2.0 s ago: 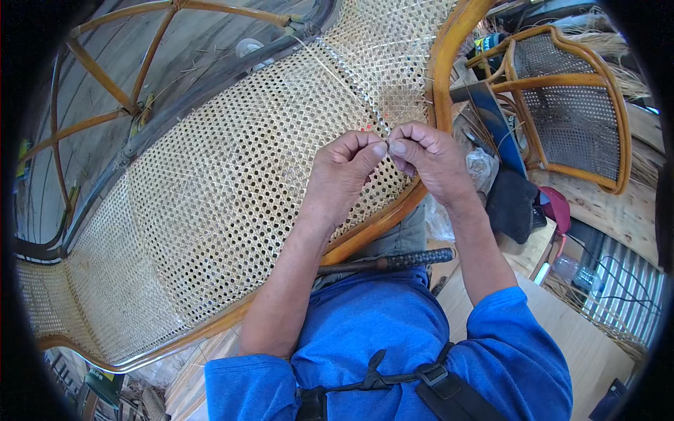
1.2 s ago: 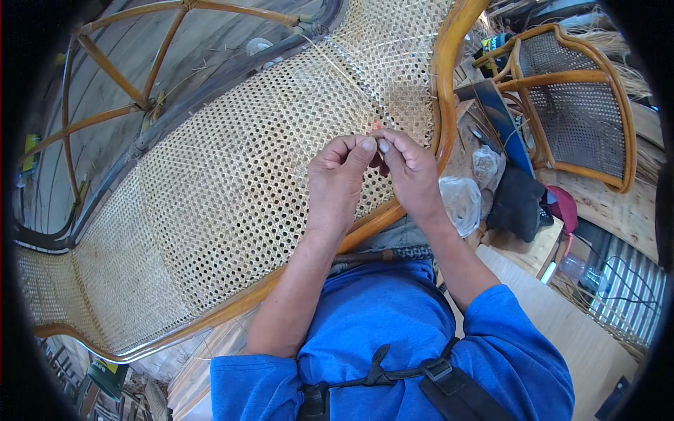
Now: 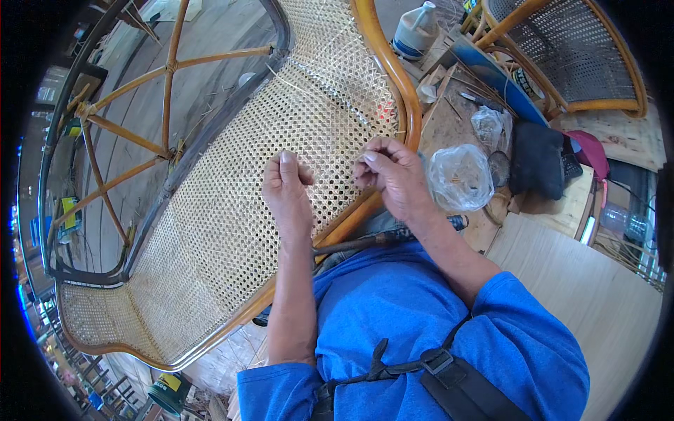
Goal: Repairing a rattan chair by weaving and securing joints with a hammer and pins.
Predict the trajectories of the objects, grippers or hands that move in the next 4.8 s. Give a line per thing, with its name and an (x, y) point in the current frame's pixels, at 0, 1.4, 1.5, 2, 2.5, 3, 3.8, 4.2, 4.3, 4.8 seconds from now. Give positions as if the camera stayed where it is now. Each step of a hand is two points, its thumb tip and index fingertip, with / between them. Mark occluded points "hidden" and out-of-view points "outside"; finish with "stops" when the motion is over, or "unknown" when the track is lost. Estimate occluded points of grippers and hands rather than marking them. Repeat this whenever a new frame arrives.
long thin rattan strip: (311, 97) (325, 86) (325, 85) (328, 85) (329, 84) (332, 90) (332, 93) stops
small rattan pin: (361, 157) (393, 123) (393, 123) (385, 124) (379, 120) (377, 118) hidden hidden hidden hidden
left hand: (290, 155)/(297, 152) (371, 119)/(363, 121) (371, 119)/(363, 121) (373, 117)/(367, 119) (373, 117)/(366, 117) (371, 122)/(369, 121) stops
right hand: (369, 153)/(368, 149) (396, 123)/(397, 120) (395, 124)/(397, 121) (389, 125)/(390, 122) (386, 123)/(385, 119) (385, 122)/(380, 116) (390, 126)/(384, 119) stops

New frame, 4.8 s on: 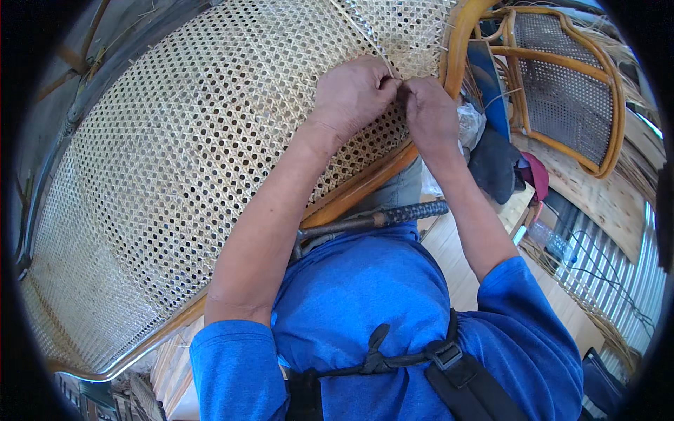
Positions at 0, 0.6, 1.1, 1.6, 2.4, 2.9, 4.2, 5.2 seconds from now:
hammer with black wrapped grip: (369, 221) (369, 221) (395, 220) (452, 153) (439, 149) (445, 149) (435, 156) (444, 159)
long thin rattan strip: (362, 34) (354, 22) (351, 17) (360, 17) (359, 17) (364, 23) (371, 25) (371, 25)
left hand: (397, 84)/(388, 80) (390, 74)/(380, 71) (387, 70)/(375, 66) (391, 72)/(371, 67) (387, 72)/(369, 70) (393, 67)/(372, 69) (390, 170)/(387, 132) (407, 153)/(401, 109)
right hand: (412, 94)/(407, 87) (405, 113)/(409, 100) (408, 232)/(400, 216) (452, 166)/(457, 166) (437, 161)/(447, 159) (441, 162)/(449, 162) (434, 169)/(446, 167) (442, 173)/(448, 172)

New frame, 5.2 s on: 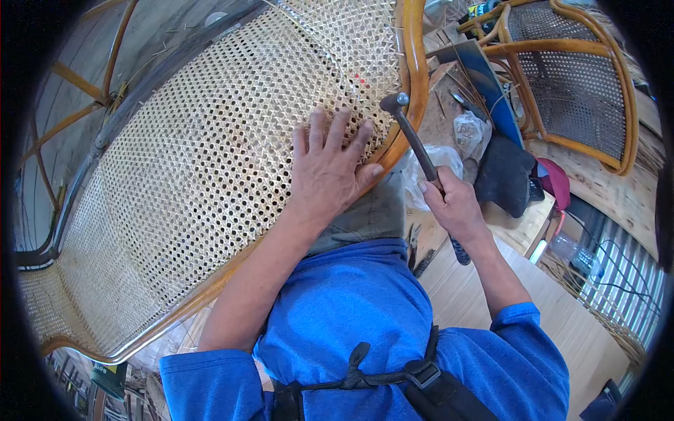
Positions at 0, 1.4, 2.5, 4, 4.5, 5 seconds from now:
hammer with black wrapped grip: (430, 172) (333, 233) stops
long thin rattan strip: (321, 48) (321, 48) (321, 48) (317, 29) (308, 38) (307, 45)
small rattan pin: hidden hidden (391, 163) (369, 93) (369, 93) hidden
left hand: (379, 168)/(366, 125) (284, 220)/(276, 188) (382, 169)/(383, 169) (362, 74)/(354, 76) (356, 78)/(353, 76) (356, 90)/(354, 86)
right hand: (423, 186)/(433, 185) (426, 171)/(427, 167) (406, 161)/(397, 157) (373, 96)/(374, 93) (374, 93)/(374, 90) (377, 100)/(373, 91)

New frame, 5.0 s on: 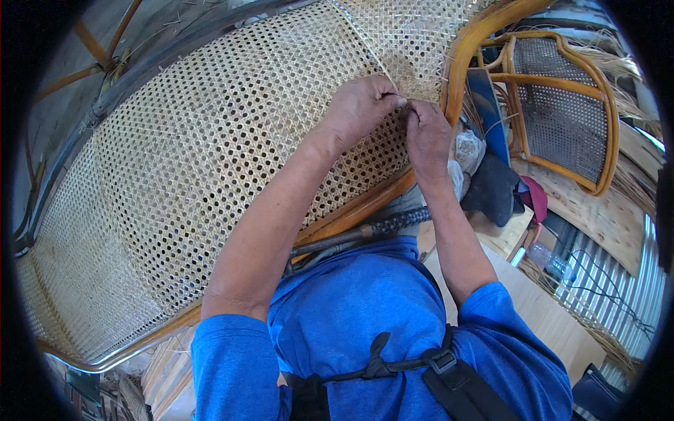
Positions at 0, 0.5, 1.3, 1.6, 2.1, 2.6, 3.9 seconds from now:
hammer with black wrapped grip: (360, 233) (360, 233) (360, 233) (357, 233) (423, 222) (448, 171) (450, 165)
long thin rattan strip: (371, 51) (372, 54) (369, 44) (356, 38) (362, 44) stops
left hand: (400, 101)/(395, 97) (399, 106)/(396, 103) (395, 92)/(386, 91) (390, 89)/(381, 87) (390, 87)/(375, 85) (396, 95)/(381, 92) (393, 87)/(384, 87)
right hand: (411, 113)/(409, 104) (412, 118)/(407, 111) (409, 113)/(408, 106) (357, 233)/(354, 218) (429, 248)/(433, 236) (443, 188)/(453, 179) (440, 180)/(447, 175)

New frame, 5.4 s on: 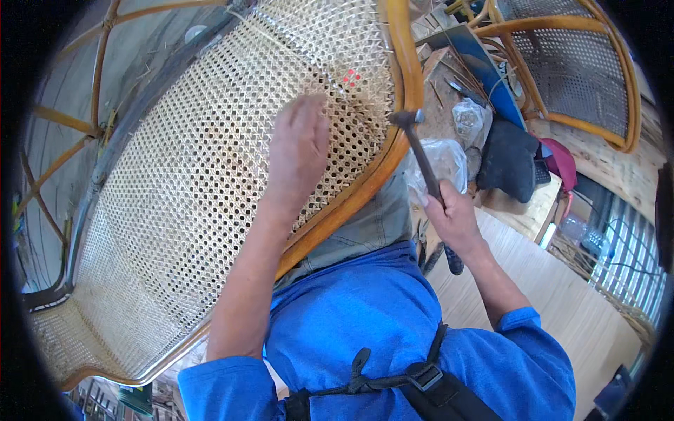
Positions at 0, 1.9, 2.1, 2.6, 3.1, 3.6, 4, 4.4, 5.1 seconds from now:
hammer with black wrapped grip: (432, 187) (332, 249) stops
metal snips with dark handles: (421, 242) (421, 242) (421, 242) hidden hidden hidden hidden (419, 245) (446, 252)
small rattan pin: hidden hidden (456, 164) (362, 165) (334, 167) (343, 161) (365, 180) (386, 198) (425, 203)
left hand: (330, 115)/(324, 95) (270, 210)/(258, 187) (329, 190)/(329, 174) (356, 159)/(359, 162) (319, 151)/(328, 152) (324, 165)/(335, 158) (364, 188)/(367, 179) (387, 194)/(384, 186) (429, 209)/(421, 205)
right hand: (421, 199)/(431, 199) (442, 166)/(441, 165) (454, 170)/(453, 167) (369, 171)/(366, 164) (344, 159)/(343, 153) (358, 150)/(354, 146) (386, 171)/(381, 162) (422, 233)/(426, 231) (427, 250)/(425, 231)

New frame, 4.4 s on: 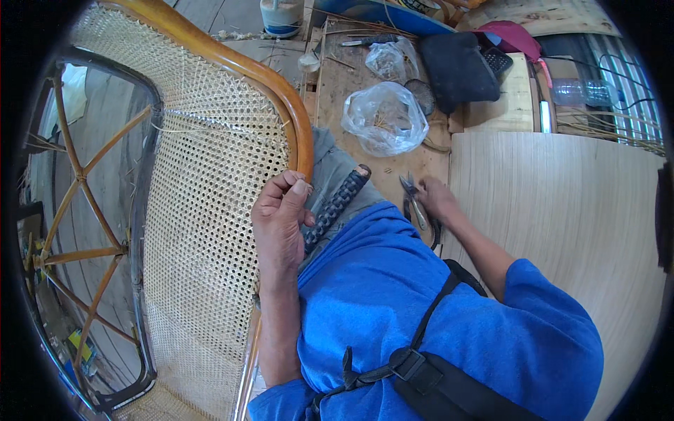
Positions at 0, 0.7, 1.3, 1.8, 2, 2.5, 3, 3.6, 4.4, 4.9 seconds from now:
metal snips with dark handles: (415, 202) (413, 198) (380, 196) (419, 194) (403, 206) (403, 206) hidden hidden hidden hidden
long thin rattan strip: (211, 134) (211, 134) (211, 134) (211, 134) (211, 134) (211, 134) (187, 117) (200, 104) (200, 110) (205, 108)
small rattan pin: (306, 184) (341, 167) (374, 182) (371, 177) (365, 178) (319, 159) (259, 115) (253, 119) hidden hidden
left hand: (302, 181)/(300, 175) (344, 170)/(343, 170) (375, 187)/(372, 185) (371, 185)/(371, 183) (360, 183)/(362, 184) (308, 172)/(313, 171) (238, 122)/(239, 122) (242, 113)/(242, 115) stops
right hand: (419, 189)/(424, 184) (407, 204)/(399, 187) (375, 214)/(378, 187) (405, 189)/(412, 190) (406, 179)/(411, 169) (319, 152)/(316, 147) (262, 115)/(262, 111) (258, 118)/(257, 115) (260, 112)/(259, 109) (262, 114)/(262, 110)

